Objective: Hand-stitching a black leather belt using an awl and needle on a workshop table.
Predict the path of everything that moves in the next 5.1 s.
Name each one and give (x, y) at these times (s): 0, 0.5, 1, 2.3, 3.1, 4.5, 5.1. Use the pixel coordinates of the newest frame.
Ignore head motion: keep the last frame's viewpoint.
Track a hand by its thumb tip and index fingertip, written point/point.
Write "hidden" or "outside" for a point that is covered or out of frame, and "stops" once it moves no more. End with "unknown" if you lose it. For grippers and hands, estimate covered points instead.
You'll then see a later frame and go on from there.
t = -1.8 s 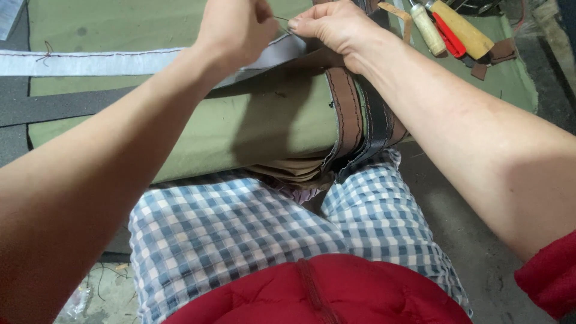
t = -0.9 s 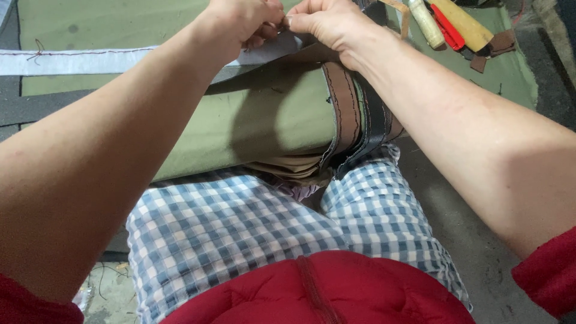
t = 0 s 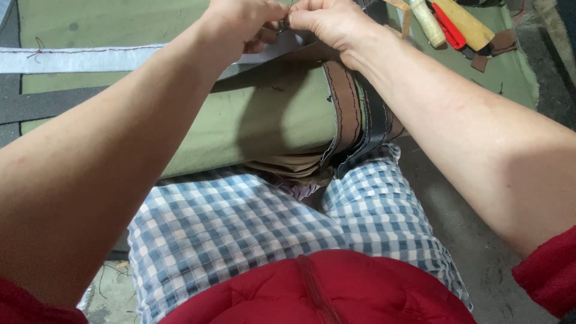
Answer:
white-backed stitched leather belt: (135, 59) (131, 59) (124, 57) (129, 56) (101, 59) (95, 56) (100, 55)
left hand: (283, 12)/(277, 14) (289, 17)/(286, 20) (286, 20)/(284, 25) (279, 16)/(276, 13) (284, 19)/(279, 12) (279, 26)/(275, 32) (282, 28)/(275, 32)
right hand: (289, 25)/(294, 21) (289, 29)/(290, 25) (287, 27)/(291, 21) (289, 27)/(290, 19) (293, 21)/(290, 25) (299, 37)/(292, 29) (285, 16)/(289, 18)

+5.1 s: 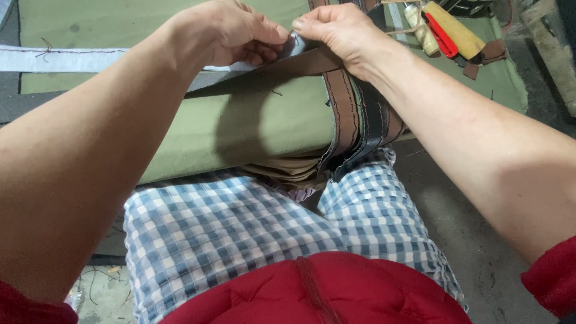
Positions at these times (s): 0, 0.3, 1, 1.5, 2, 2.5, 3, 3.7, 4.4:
white-backed stitched leather belt: (110, 59) (110, 59) (112, 59) (114, 59) (145, 59) (145, 58) (201, 59) (146, 58) (123, 60)
dark red stitching thread: (293, 33) (293, 30) (289, 30) (288, 29) (288, 28) (285, 26) (289, 31) (291, 32) (295, 35)
left hand: (289, 36)/(282, 40) (287, 32)/(282, 38) (283, 21)/(285, 35) (287, 28)/(282, 34) (284, 23)/(282, 33) (278, 22)/(277, 32) (287, 36)/(278, 38) (288, 23)/(279, 32) (288, 34)/(281, 40)
right hand: (292, 25)/(296, 27) (293, 22)/(299, 25) (286, 18)/(293, 19) (283, 17)/(288, 22) (286, 20)/(293, 35) (287, 31)/(289, 29) (289, 28)/(290, 23) (292, 27)/(291, 32) (294, 31)/(296, 30)

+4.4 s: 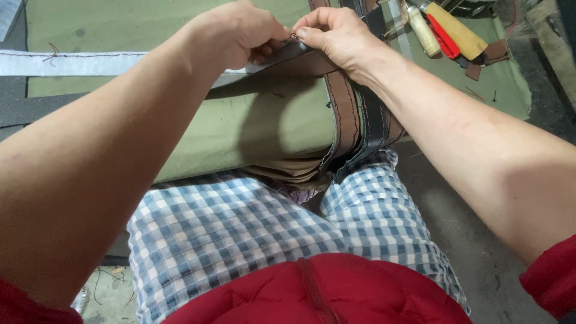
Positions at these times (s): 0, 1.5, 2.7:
white-backed stitched leather belt: (126, 62) (150, 62) (137, 65)
dark red stitching thread: (294, 36) (296, 35) (281, 39)
left hand: (288, 35)/(281, 41) (272, 39)/(269, 49) (238, 37)/(236, 22)
right hand: (293, 33)/(296, 32) (318, 26)/(324, 33) (287, 28)/(293, 35)

